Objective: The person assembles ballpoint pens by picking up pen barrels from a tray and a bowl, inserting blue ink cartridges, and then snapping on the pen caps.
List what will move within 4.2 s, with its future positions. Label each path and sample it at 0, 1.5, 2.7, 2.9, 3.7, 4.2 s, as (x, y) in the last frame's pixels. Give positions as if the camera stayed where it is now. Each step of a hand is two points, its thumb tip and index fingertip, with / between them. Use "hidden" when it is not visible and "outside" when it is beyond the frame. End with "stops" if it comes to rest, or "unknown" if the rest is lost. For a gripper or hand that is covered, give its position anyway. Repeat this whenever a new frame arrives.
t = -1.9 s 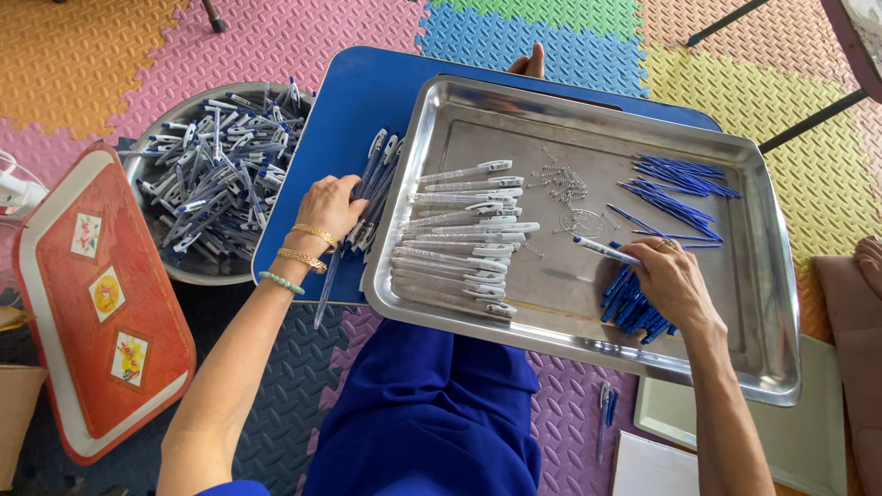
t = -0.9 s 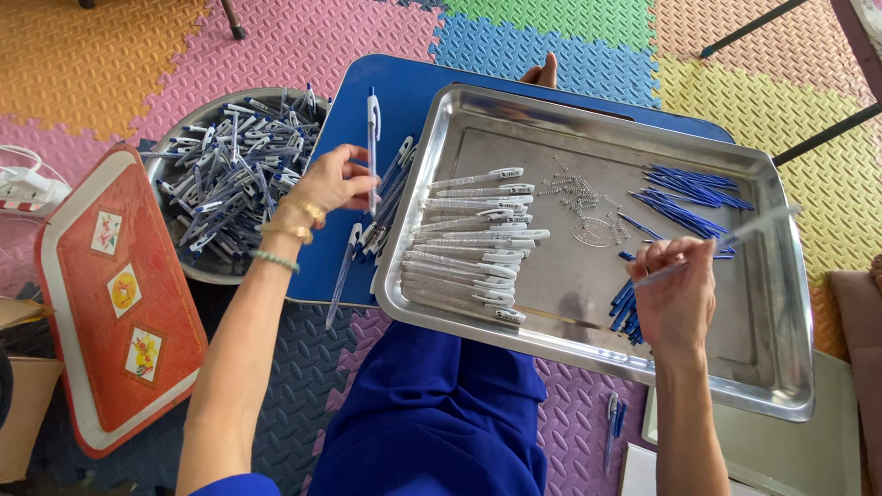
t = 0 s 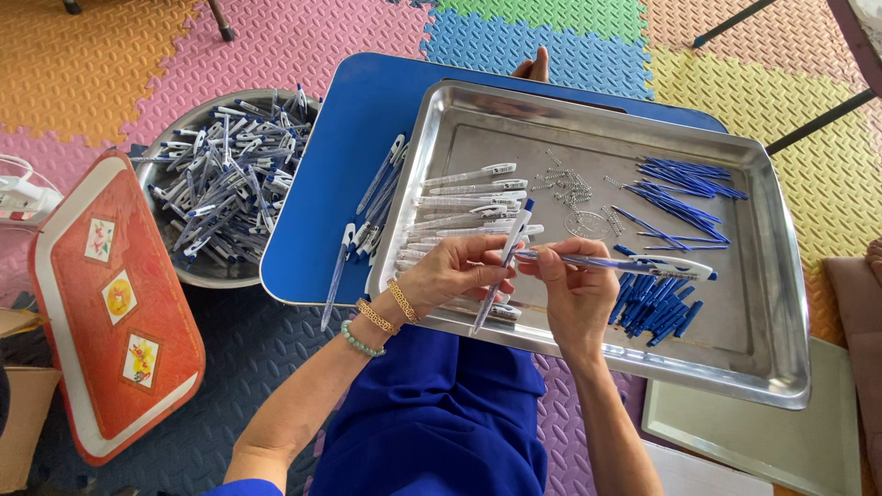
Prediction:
blue and white ballpoint pen: (613, 263) (660, 202) (679, 220) (720, 209) (732, 219) (740, 255)
clear pen with white clip: (502, 267) (515, 315) (600, 156) (566, 138) (474, 171) (474, 171)
blue pen plunger: (529, 205) (603, 242) hidden hidden hidden hidden
blue ink refill: hidden hidden (623, 214) (640, 222) hidden hidden
left hand: (508, 273)/(520, 239) (521, 319)/(542, 294) (610, 169)/(607, 171) (572, 143)/(566, 145) (409, 152)/(420, 158) (361, 184)/(364, 181)
right hand: (539, 252)/(549, 246) (638, 206)/(622, 222) (638, 220)/(622, 222) (660, 217)/(655, 227) (723, 229)/(725, 224) (717, 243)/(665, 260)

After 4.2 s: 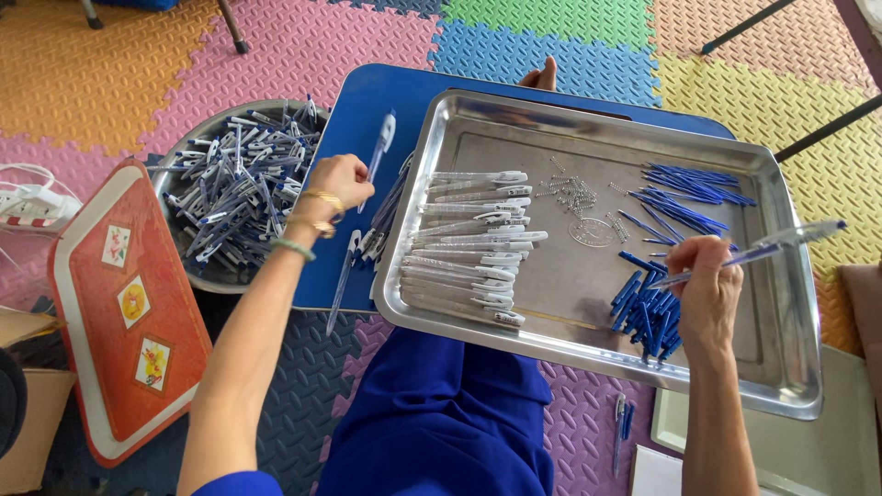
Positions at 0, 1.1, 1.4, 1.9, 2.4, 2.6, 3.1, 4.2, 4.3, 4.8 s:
blue and white ballpoint pen: (744, 256) (615, 283) (606, 291) (639, 254) (738, 198) (748, 230) (666, 198) (751, 186) (761, 194) (798, 219)
clear pen with white clip: (375, 163) (506, 276) (504, 280) (514, 292) (518, 296) (517, 290) (535, 257) (594, 198) (591, 198) (482, 166)
blue pen plunger: hidden (538, 220) (538, 224) (563, 244) (658, 226) (683, 260) hidden hidden hidden hidden
blue ink refill: hidden hidden hidden hidden (599, 248) (594, 243) (599, 232) (659, 214) hidden hidden
left hand: (367, 188)/(370, 186) (520, 295)/(526, 257) (518, 295)/(521, 259) (525, 307)/(534, 278) (532, 307)/(544, 278) (528, 299)/(547, 279) (537, 272)/(556, 251) (582, 209)/(588, 202) (580, 211)/(597, 194) (502, 168)/(489, 157)
right hand: (720, 244)/(669, 262) (531, 269)/(536, 262) (521, 268)/(531, 268) (595, 240)/(578, 231) (708, 200)/(684, 216) (714, 236)/(702, 252) (632, 209)/(619, 215) (707, 196)/(688, 201) (726, 193)/(710, 200) (752, 222)/(728, 238)

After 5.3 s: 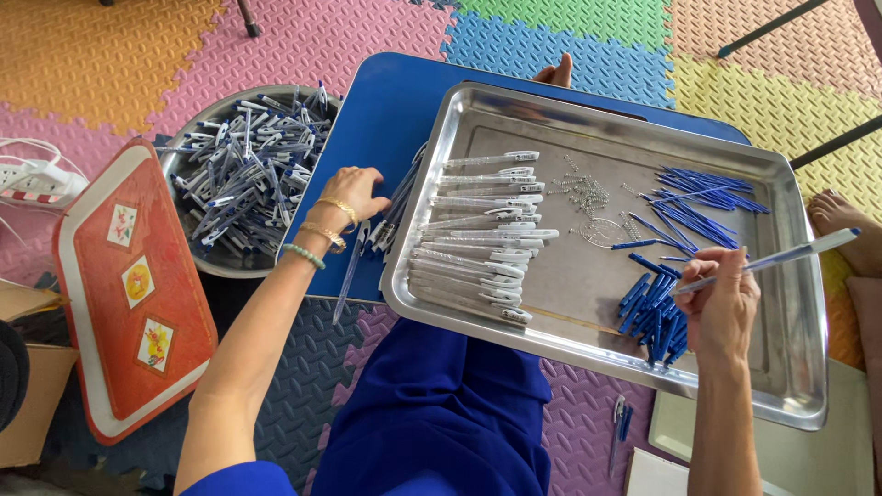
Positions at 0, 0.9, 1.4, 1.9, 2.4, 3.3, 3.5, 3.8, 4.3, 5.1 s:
blue and white ballpoint pen: (765, 262) (624, 252) (619, 268) (630, 294) (575, 387) (742, 248) (706, 279) (649, 241) (733, 199) (805, 242)
clear pen with white clip: hidden (496, 242) (511, 272) (521, 295) (517, 315) (518, 327) (517, 326) (536, 302) (573, 205) (494, 158)
blue pen plunger: hidden (533, 185) (556, 219) (549, 233) (545, 247) (674, 278) hidden hidden hidden hidden
blue ink refill: hidden hidden hidden hidden hidden (597, 282) (597, 279) (599, 273) (657, 222) hidden
left hand: (389, 202)/(381, 181) (492, 255)/(503, 224) (516, 262)/(532, 253) (524, 290)/(546, 268) (518, 309)/(531, 278) (527, 327)/(548, 308) (532, 328)/(556, 312) (542, 307)/(564, 293) (584, 211)/(580, 209) (475, 158)/(505, 159)
right hand: (737, 247)/(698, 259) (552, 247)/(543, 253) (553, 257)/(562, 255) (554, 279)/(567, 278) (525, 319)/(538, 330) (712, 257)/(694, 266) (694, 292)/(706, 283) (620, 257)/(603, 258) (704, 210)/(690, 215) (772, 245)/(757, 237)

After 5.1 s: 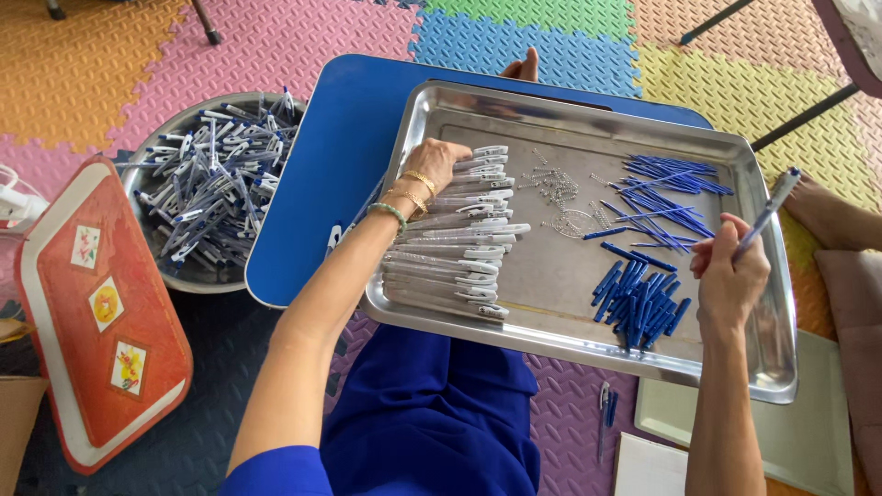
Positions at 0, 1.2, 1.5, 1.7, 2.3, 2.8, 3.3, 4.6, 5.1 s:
blue and white ballpoint pen: (761, 220) (589, 318) (547, 310) (549, 307) (556, 310) (611, 284) (556, 220) (574, 236) (561, 286)
clear pen with white clip: (333, 242) (410, 301) (455, 315) (459, 317) (467, 317) (475, 322) (490, 322) (486, 313) (490, 304)
left hand: (443, 157)/(473, 156) (408, 300)/(422, 283) (453, 314)/(467, 288) (458, 317)/(472, 286) (471, 314)/(477, 279) (480, 317)/(495, 289) (498, 322)/(516, 278) (501, 309)/(524, 279) (487, 304)/(510, 290)
right hand: (730, 225)/(716, 218) (519, 312)/(520, 302) (475, 305)/(482, 301) (477, 300)/(484, 297) (481, 296)/(492, 296) (551, 264)/(532, 267) (531, 250)/(515, 267) (546, 252)/(538, 276) (540, 275)/(534, 289)

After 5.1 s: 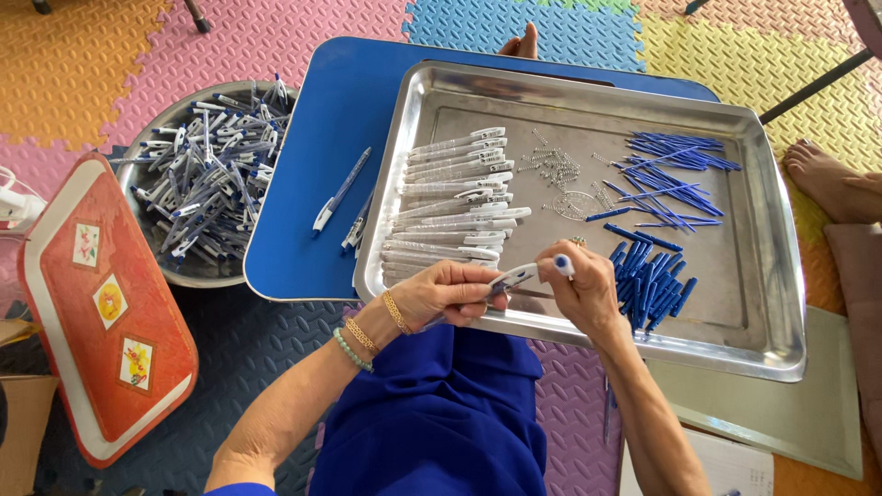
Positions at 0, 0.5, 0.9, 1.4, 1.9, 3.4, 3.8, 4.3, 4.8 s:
blue and white ballpoint pen: (565, 269) (593, 273) (569, 278) (583, 262) (581, 267) (579, 251) (591, 241) (601, 244) (645, 227)
clear pen with white clip: (493, 289) (500, 300) (493, 302) (500, 300) (487, 300) (491, 301) (501, 298) (542, 254) (549, 248)
left hand: (490, 290)/(513, 275) (499, 305)/(523, 290) (498, 304)/(517, 285) (505, 308)/(523, 289) (494, 303)/(511, 284) (499, 283)/(513, 298) (526, 293)/(541, 284) (579, 249)/(580, 244) (570, 248)/(568, 252)
right hand: (544, 259)/(538, 272) (551, 275)/(540, 276) (549, 275)/(533, 277) (560, 274)/(558, 308) (553, 268)/(540, 268) (538, 267)/(526, 260) (550, 255)/(541, 250) (575, 233)/(581, 225) (612, 212)/(605, 221)

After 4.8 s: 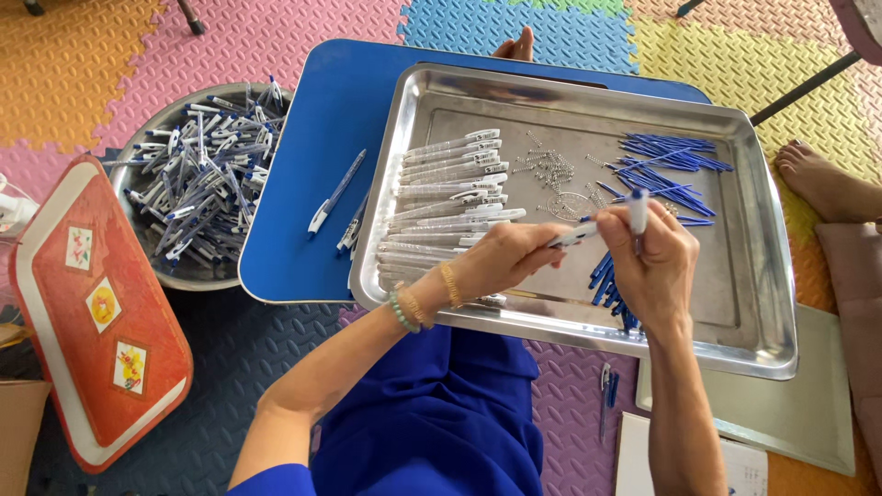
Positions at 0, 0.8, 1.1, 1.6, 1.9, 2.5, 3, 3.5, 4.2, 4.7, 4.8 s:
blue and white ballpoint pen: (638, 227) (647, 295) (645, 299) (651, 289) (626, 298) (616, 308) (566, 358) (613, 255) (566, 349) (666, 280) (685, 255)
clear pen with white clip: (543, 248) (516, 282) (516, 283) (505, 288) (503, 286) (505, 287) (513, 277) (506, 299) (490, 319) (473, 295) (465, 291)
left hand: (565, 249)/(562, 252) (531, 282)/(553, 263) (530, 285)/(549, 264) (515, 264)/(537, 271) (509, 258)/(528, 270) (512, 259)/(535, 260) (521, 265)/(535, 250) (528, 307)/(541, 284) (513, 324)/(493, 348) (487, 305)/(501, 287) (482, 300)/(494, 282)
right hand: (606, 212)/(598, 221) (566, 273)/(581, 273) (561, 274)/(577, 276) (571, 272)/(580, 269) (544, 273)/(561, 275) (539, 274)/(556, 277) (522, 285)/(532, 296) (561, 261)/(545, 265) (544, 306)/(549, 313) (619, 267)/(601, 307) (649, 248)/(634, 301)

